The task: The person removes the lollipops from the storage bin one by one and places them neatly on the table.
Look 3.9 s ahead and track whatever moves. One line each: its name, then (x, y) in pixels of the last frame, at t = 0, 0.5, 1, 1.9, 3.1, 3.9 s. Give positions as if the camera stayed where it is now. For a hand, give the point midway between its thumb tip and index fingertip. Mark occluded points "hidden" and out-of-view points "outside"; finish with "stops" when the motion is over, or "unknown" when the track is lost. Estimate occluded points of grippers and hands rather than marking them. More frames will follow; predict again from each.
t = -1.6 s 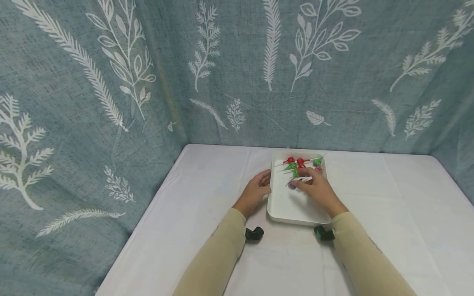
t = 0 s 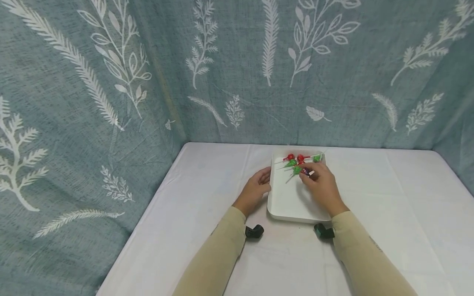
purple lollipop: (306, 172) (318, 168) (344, 164) (358, 167) (360, 173) (361, 169)
right hand: (289, 170) (309, 161) (332, 160) (346, 164) (350, 170) (352, 167)

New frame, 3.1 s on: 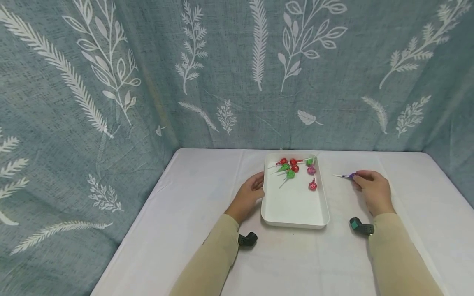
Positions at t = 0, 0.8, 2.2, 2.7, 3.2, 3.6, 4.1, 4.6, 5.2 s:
right hand: (343, 173) (345, 171) (316, 158) (298, 158) (283, 156) (279, 164) (276, 176) (278, 181) (278, 176)

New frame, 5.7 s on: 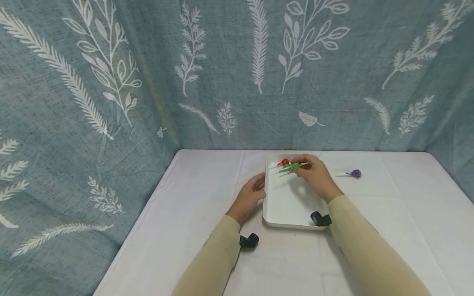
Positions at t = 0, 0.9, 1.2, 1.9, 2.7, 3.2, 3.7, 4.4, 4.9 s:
green lollipop: (295, 165) (319, 163) (329, 166) (346, 172) (361, 175) (358, 179) stops
right hand: (282, 165) (307, 161) (316, 164) (333, 169) (350, 174) (349, 176) (349, 176) (350, 174) (348, 169)

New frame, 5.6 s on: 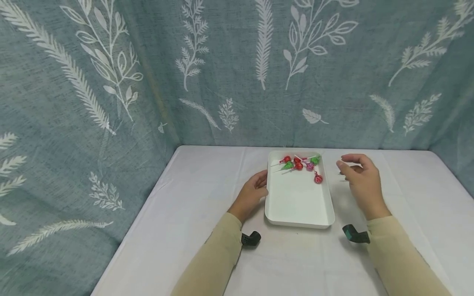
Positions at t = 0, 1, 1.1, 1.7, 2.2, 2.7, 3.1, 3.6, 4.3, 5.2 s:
green lollipop: (289, 165) (289, 165) (289, 165) (287, 167) (286, 169) (292, 167) (287, 170) (288, 169) (287, 162) (316, 158)
right hand: (328, 158) (287, 151) (285, 151) (272, 159) (270, 171) (279, 166) (277, 169) (277, 169) (274, 162) (302, 156)

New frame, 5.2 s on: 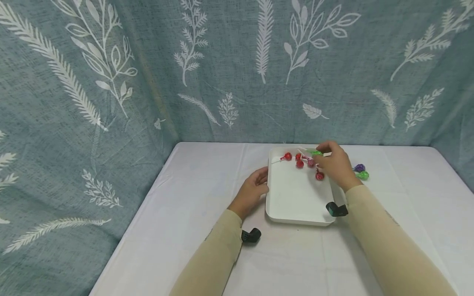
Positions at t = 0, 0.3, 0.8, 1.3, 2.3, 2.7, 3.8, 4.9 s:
green lollipop: (316, 154) (321, 154) (335, 158) (354, 164) (363, 179) (363, 179) (362, 178) (361, 173)
right hand: (302, 152) (306, 152) (318, 155) (338, 161) (356, 174) (355, 176) (355, 177) (360, 166)

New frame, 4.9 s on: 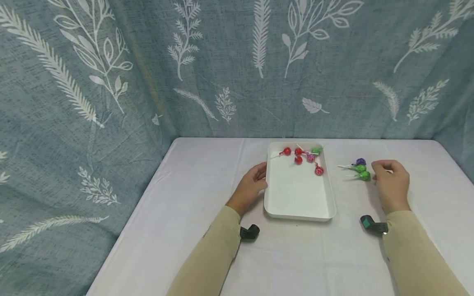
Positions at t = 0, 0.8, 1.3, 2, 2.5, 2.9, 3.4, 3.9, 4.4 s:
red lollipop: (298, 160) (298, 160) (298, 160) (298, 160) (297, 159) (296, 158) (295, 156) (296, 153) (294, 148)
right hand: (360, 162) (335, 153) (300, 143) (278, 143) (278, 160) (283, 158) (278, 157) (281, 152) (280, 147)

